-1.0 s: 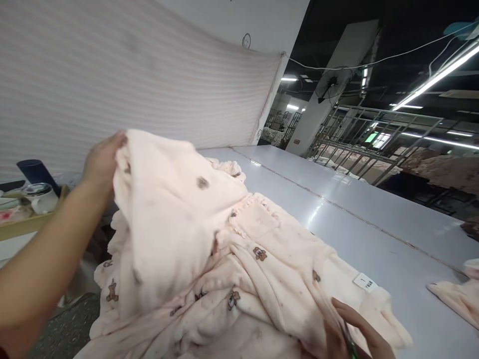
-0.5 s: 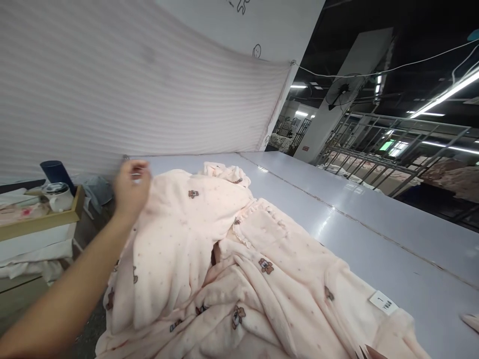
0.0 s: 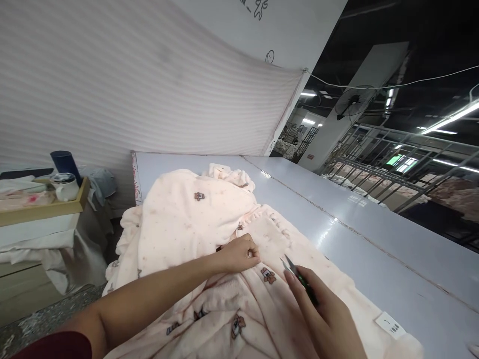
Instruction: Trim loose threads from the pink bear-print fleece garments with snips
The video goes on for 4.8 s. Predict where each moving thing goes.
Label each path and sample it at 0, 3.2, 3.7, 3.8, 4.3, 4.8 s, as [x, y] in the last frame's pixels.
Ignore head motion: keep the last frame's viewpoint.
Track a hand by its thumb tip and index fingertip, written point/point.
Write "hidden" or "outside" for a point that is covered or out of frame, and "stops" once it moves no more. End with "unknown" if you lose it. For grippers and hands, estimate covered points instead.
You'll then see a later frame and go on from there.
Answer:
pink bear-print fleece garment: [221, 261] [239, 288] [236, 282] [236, 286] [233, 282] [232, 282]
green-handled thread snips: [299, 278] hidden hidden hidden [293, 286] [276, 282]
left hand: [259, 261]/[258, 262] [190, 193]/[196, 181] [262, 275]/[264, 274] [261, 275]/[262, 276] [263, 274]/[262, 273] [264, 269]/[261, 270]

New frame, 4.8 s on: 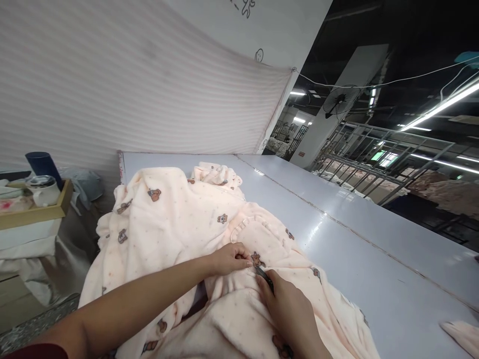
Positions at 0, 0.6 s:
green-handled thread snips: [264, 276] [301, 274]
right hand: [263, 275]/[262, 287] [293, 267]/[294, 275]

